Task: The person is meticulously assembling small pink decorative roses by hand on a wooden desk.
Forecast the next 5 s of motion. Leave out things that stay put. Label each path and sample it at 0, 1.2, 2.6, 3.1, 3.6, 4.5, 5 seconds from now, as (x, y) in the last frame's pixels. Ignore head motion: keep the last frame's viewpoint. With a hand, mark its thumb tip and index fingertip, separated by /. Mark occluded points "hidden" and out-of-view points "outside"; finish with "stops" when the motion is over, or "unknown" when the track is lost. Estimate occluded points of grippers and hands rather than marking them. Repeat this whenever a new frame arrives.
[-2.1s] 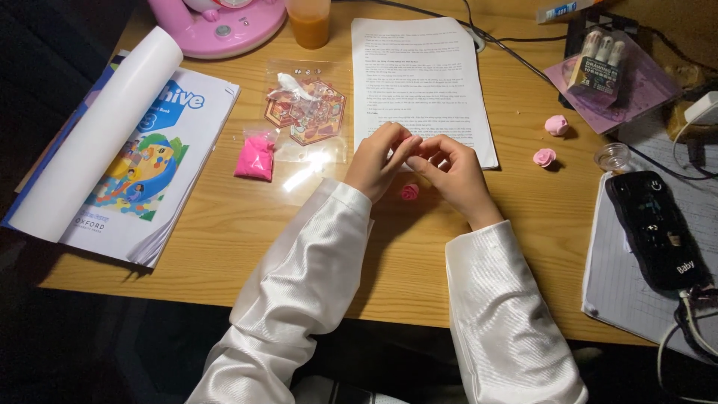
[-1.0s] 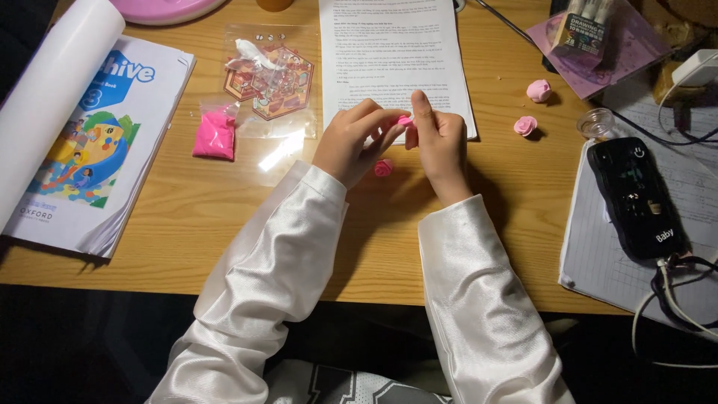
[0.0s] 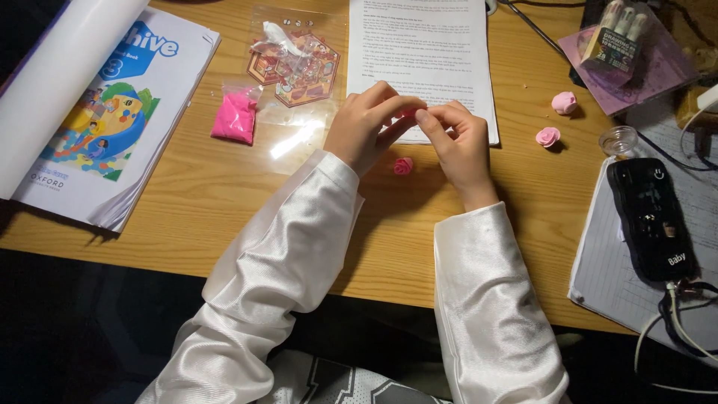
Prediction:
left hand: (416, 115)/(422, 106) (413, 121)/(417, 110) (404, 106)/(422, 83) (405, 107)/(421, 88) (413, 115)/(416, 106) (405, 109)/(414, 97) (403, 112)/(418, 92)
right hand: (419, 110)/(415, 119) (429, 113)/(425, 121) (430, 103)/(420, 100) (413, 120)/(415, 117) (439, 95)/(426, 132) (428, 110)/(430, 92) (415, 115)/(421, 106)

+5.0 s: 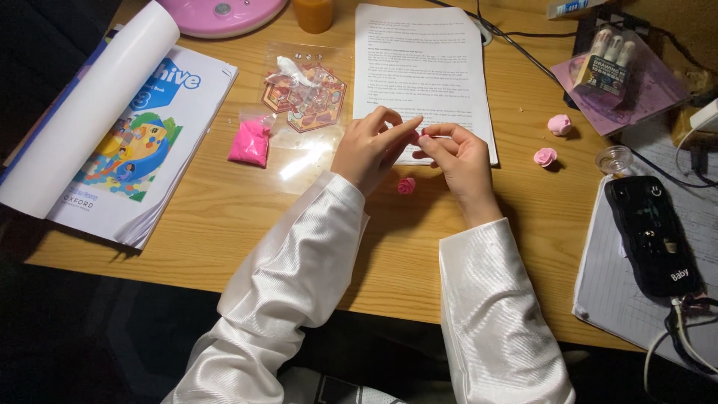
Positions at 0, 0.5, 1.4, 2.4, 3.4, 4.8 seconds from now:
small lump of bright pink clay: (416, 137) (416, 135) (411, 131) (409, 130) (406, 128) (387, 130)
left hand: (407, 136)/(421, 118) (409, 134)/(419, 116) (413, 134)/(417, 118) (412, 130)/(416, 118) (411, 130)/(413, 117) (407, 131)/(393, 131)
right hand: (418, 139)/(424, 131) (423, 134)/(433, 131) (418, 143)/(422, 130) (430, 130)/(429, 135) (447, 122)/(451, 125) (442, 119)/(438, 143)

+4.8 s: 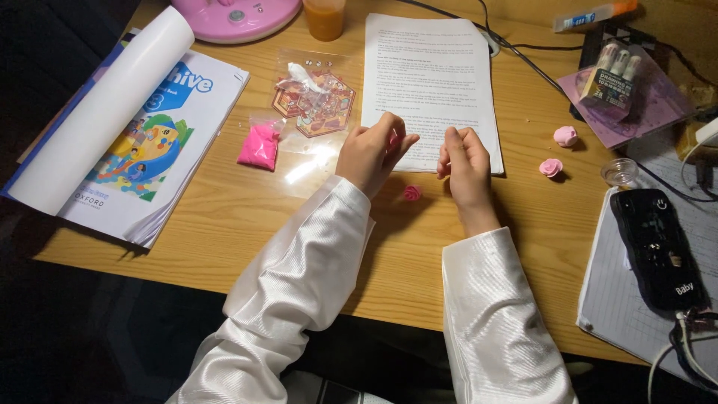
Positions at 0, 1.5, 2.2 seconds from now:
small lump of bright pink clay: (395, 137) hidden (322, 124)
left hand: (414, 138)/(401, 138) (374, 119)/(381, 104) (416, 143)/(419, 137)
right hand: (450, 128)/(445, 151) (431, 139)/(431, 144) (433, 137)/(414, 151)

